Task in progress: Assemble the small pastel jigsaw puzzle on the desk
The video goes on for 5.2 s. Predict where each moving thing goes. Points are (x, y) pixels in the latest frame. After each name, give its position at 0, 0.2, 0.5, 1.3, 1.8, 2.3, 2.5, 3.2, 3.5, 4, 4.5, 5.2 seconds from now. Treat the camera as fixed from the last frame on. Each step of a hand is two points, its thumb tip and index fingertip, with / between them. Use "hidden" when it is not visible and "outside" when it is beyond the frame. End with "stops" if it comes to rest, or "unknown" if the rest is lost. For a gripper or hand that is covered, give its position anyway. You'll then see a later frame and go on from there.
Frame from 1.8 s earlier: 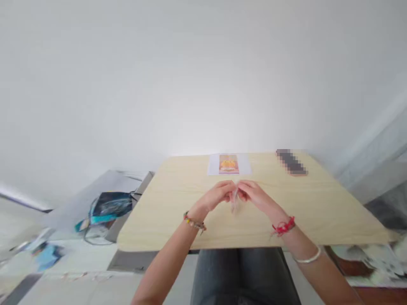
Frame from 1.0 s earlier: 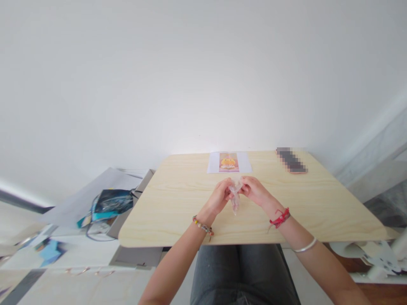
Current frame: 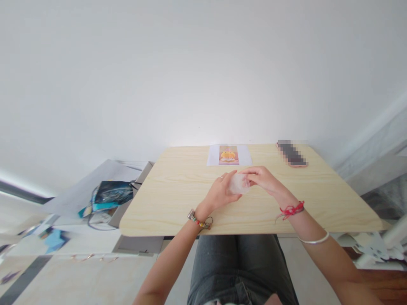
translucent plastic bag: (239, 183) (241, 182) (236, 182) (231, 170) (234, 168) (234, 166) (234, 166) (235, 154) (233, 153) (234, 154) (237, 167) (240, 171)
left hand: (241, 198)/(237, 172) (231, 193)/(234, 175) (219, 184)/(229, 173) (222, 165)/(227, 164) (228, 158)/(239, 159) (225, 162)/(238, 151) (223, 159)/(240, 151) (224, 158)/(225, 140) (229, 167)/(228, 170) (234, 172)/(232, 171) (234, 176)/(231, 176) (230, 182)/(233, 181)
right hand: (244, 178)/(240, 177) (248, 177)/(243, 176) (246, 179)/(241, 178) (239, 172)/(234, 170) (241, 170)/(239, 170) (243, 172)/(241, 172) (243, 171)/(241, 171) (244, 166)/(242, 167) (242, 166)/(241, 166) (238, 171)/(237, 172) (238, 177)/(243, 183) (249, 155)/(247, 158)

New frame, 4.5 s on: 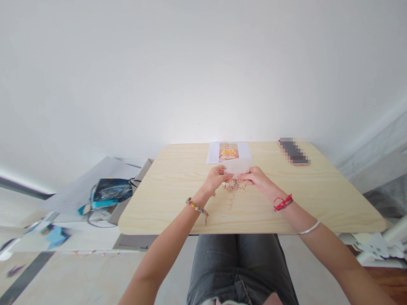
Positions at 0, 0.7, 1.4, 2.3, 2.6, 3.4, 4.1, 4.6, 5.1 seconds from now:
translucent plastic bag: (237, 167) (240, 171) (174, 152) stops
green puzzle piece: hidden hidden hidden hidden hidden (236, 191) (238, 192) (254, 173) (255, 173)
left hand: (233, 176)/(230, 175) (229, 182)/(232, 181) (179, 155)/(171, 151) (201, 182)/(200, 173) (210, 201)/(212, 197) (232, 195)/(234, 192) (235, 197)/(238, 191) unknown
right hand: (238, 177)/(242, 182) (249, 154)/(247, 157) (255, 169)/(251, 170) (249, 187)/(245, 185) (241, 193)/(237, 193) (238, 190)/(239, 197) (243, 194)/(240, 196) (256, 173)/(255, 176) (256, 173)/(253, 173)

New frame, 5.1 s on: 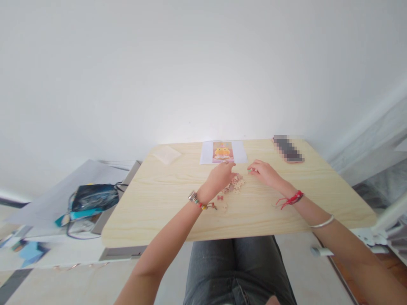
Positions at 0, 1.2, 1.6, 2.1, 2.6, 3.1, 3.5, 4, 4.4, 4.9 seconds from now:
purple puzzle piece: hidden hidden hidden hidden (242, 173) (257, 169) stops
left hand: (236, 172)/(234, 167) (247, 179)/(246, 176) (255, 170)/(253, 165) (219, 180)/(219, 176) (236, 178)/(236, 173) (254, 172)/(252, 171) (247, 172)/(246, 166) (215, 187)/(218, 184) (219, 182)/(220, 179) (228, 175)/(228, 172)
right hand: (251, 172)/(248, 172) (252, 179)/(250, 176) (255, 173)/(255, 171) (239, 176)/(237, 173) (244, 175)/(245, 175) (258, 172)/(258, 172) (258, 173)/(256, 173) (234, 179)/(235, 179) (228, 178)/(229, 179) (231, 170)/(231, 176)

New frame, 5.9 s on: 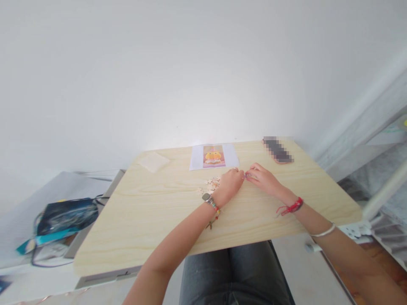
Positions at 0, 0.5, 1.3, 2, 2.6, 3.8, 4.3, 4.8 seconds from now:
orange-pink puzzle piece: hidden hidden hidden (227, 196) (202, 179) stops
left hand: (242, 178)/(241, 178) (231, 181)/(231, 175) (215, 208)/(218, 211) (221, 199)/(224, 200) (198, 181)/(200, 181) (195, 194)/(197, 191) (199, 195)/(199, 192) (198, 193)/(195, 192)
right hand: (247, 178)/(246, 178) (248, 182)/(243, 181) (226, 210)/(228, 212) (230, 195)/(230, 199) (208, 180)/(208, 182) (238, 174)/(236, 172) (216, 192)/(214, 193) (204, 192)/(205, 195)

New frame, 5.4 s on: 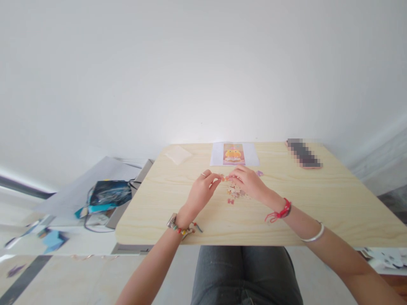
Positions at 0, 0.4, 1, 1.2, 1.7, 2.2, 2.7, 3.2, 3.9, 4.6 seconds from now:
orange puzzle piece: (225, 178) (217, 173) hidden hidden hidden hidden hidden hidden hidden hidden
left hand: (219, 181)/(221, 180) (213, 175)/(214, 175) (222, 180)/(224, 180) (224, 180)/(225, 181) (217, 173)/(216, 179) (211, 172)/(212, 174) (223, 186)/(224, 185) (225, 185)/(227, 187) (223, 177)/(223, 180) (214, 176)/(214, 174)
right hand: (230, 178)/(228, 180) (221, 172)/(223, 175) (232, 177)/(232, 180) (232, 176)/(232, 180) (225, 171)/(225, 173) (223, 171)/(226, 174) (232, 179)/(230, 182) (233, 180)/(230, 182) (231, 175)/(228, 176) (226, 181)/(224, 182)

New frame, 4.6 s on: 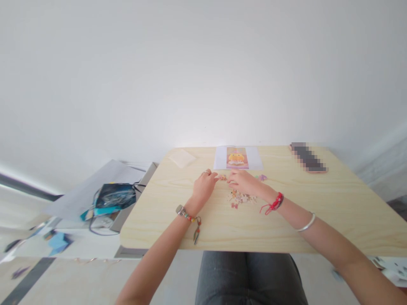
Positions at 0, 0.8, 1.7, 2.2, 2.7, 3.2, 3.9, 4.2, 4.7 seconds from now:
pink puzzle piece: hidden hidden hidden hidden hidden (247, 181) (226, 174) (221, 176) hidden
left hand: (218, 179)/(218, 178) (224, 191)/(224, 194) (255, 175)/(253, 175) (227, 184)/(228, 182) (238, 187)/(238, 186) (247, 186)/(244, 187) (222, 176)/(222, 177) (217, 176)/(217, 176) (229, 180)/(230, 178)
right hand: (230, 185)/(228, 186) (230, 191)/(229, 191) (261, 176)/(259, 176) (249, 184)/(248, 183) (247, 186)/(247, 184) (250, 184)/(247, 185) (230, 174)/(229, 177) (226, 174)/(225, 176) (245, 179)/(243, 179)

